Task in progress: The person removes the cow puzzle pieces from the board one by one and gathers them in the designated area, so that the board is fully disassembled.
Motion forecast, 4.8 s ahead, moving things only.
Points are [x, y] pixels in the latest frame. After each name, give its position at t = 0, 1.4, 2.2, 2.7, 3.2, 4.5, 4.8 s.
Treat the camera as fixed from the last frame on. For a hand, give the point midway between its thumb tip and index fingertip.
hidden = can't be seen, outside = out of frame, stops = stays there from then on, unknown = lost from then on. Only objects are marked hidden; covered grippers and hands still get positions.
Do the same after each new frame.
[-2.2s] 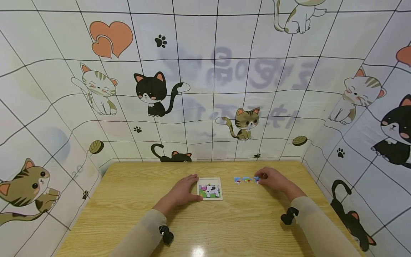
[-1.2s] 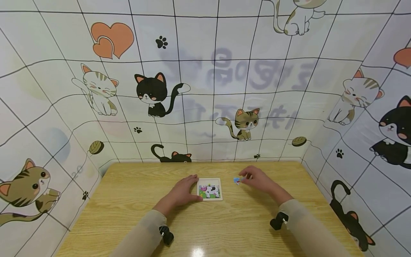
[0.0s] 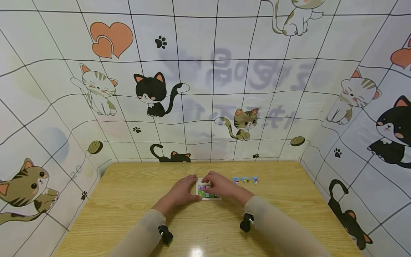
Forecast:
pink cow-face puzzle piece: [202, 188] [202, 188] [202, 188] [203, 188] [203, 187] [209, 185] [215, 186]
right hand: [205, 187] [203, 191] [203, 190] [203, 189] [203, 189] [210, 187] [216, 187]

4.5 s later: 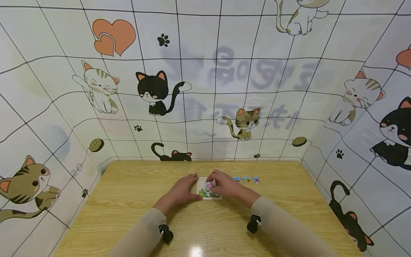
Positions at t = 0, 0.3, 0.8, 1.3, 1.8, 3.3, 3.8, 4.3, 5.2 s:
pink cow-face puzzle piece: [210, 184] [216, 185] [224, 186] [233, 185] [238, 185] [240, 188] [240, 189] hidden hidden
right hand: [211, 186] [217, 187] [225, 187] [235, 186] [240, 185] [242, 189] [242, 189] [234, 187] [210, 188]

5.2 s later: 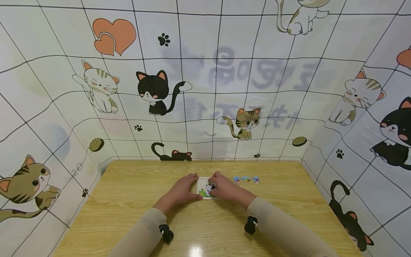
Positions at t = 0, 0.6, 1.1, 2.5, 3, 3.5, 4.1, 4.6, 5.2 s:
white cow-body puzzle piece: [209, 188] [209, 187] [209, 186] [210, 185] [216, 186] [224, 184] [235, 185] [244, 186] [248, 187]
right hand: [211, 188] [211, 188] [211, 187] [213, 185] [219, 184] [228, 183] [238, 184] [247, 185] [251, 185]

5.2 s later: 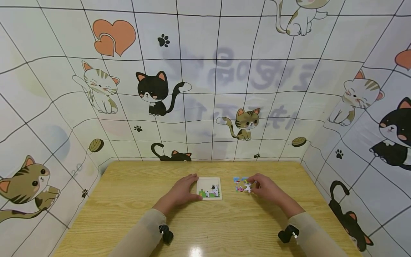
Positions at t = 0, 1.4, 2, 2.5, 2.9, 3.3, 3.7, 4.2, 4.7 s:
right hand: [251, 186] [252, 188] [252, 187] [242, 186] [228, 186] [219, 188] [215, 191] stops

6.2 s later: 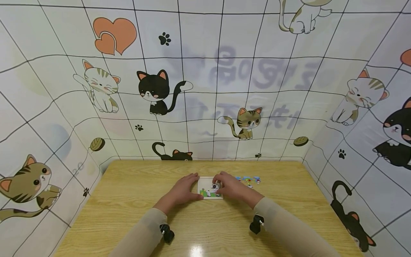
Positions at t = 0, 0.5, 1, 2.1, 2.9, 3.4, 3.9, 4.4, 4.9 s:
black-spotted cow-rump puzzle piece: [216, 186] [217, 186] [216, 184] [224, 183] [235, 183] [242, 182] [248, 181] [254, 183] [257, 185]
right hand: [217, 189] [217, 188] [217, 186] [225, 184] [237, 184] [244, 183] [250, 182] [255, 183] [259, 186]

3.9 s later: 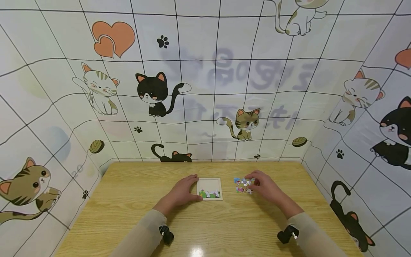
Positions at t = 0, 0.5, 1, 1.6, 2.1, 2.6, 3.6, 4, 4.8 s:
black-spotted cow-rump puzzle piece: [247, 182] [253, 184] [256, 186] [258, 188] [258, 189] [258, 189] hidden hidden [257, 190]
right hand: [249, 183] [254, 184] [258, 186] [260, 189] [260, 190] [260, 190] [254, 186] [245, 186] [217, 188]

